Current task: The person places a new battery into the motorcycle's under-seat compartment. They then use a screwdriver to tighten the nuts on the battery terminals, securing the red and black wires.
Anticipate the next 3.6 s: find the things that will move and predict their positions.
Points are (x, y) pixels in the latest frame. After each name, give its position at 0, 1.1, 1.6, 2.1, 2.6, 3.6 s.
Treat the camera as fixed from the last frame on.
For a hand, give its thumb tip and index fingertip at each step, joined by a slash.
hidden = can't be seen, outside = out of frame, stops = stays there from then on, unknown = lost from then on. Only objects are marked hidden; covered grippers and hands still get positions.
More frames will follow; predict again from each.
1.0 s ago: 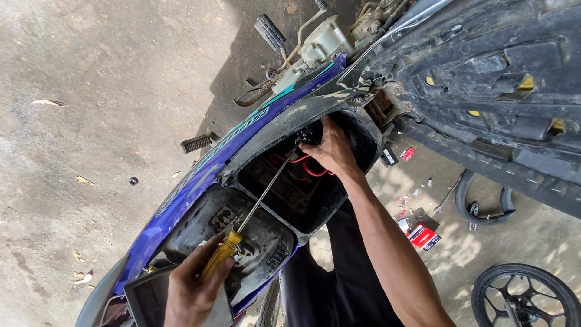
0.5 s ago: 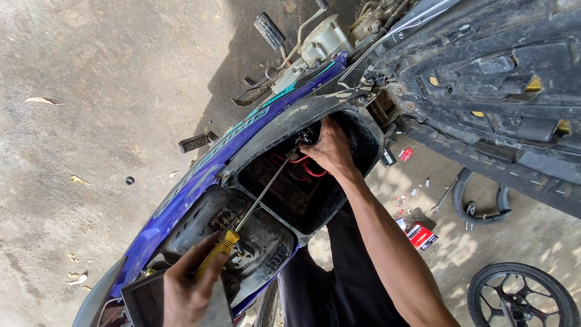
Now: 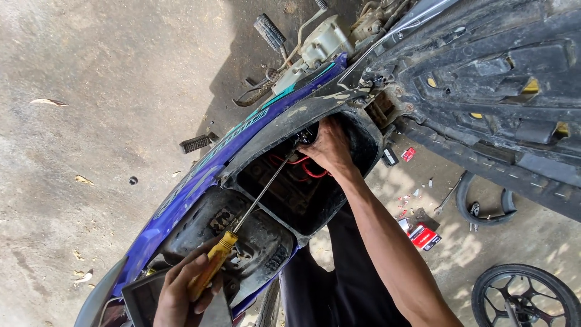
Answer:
left hand: (215, 259)/(221, 245) (229, 257)/(223, 233) (223, 249)/(228, 231) (217, 246)/(222, 227) (223, 245)/(224, 223) (232, 247)/(223, 223)
right hand: (296, 147)/(320, 117) (299, 145)/(322, 127) (299, 144)/(322, 125) (303, 142)/(331, 113) (307, 134)/(333, 129) (305, 132)/(331, 127)

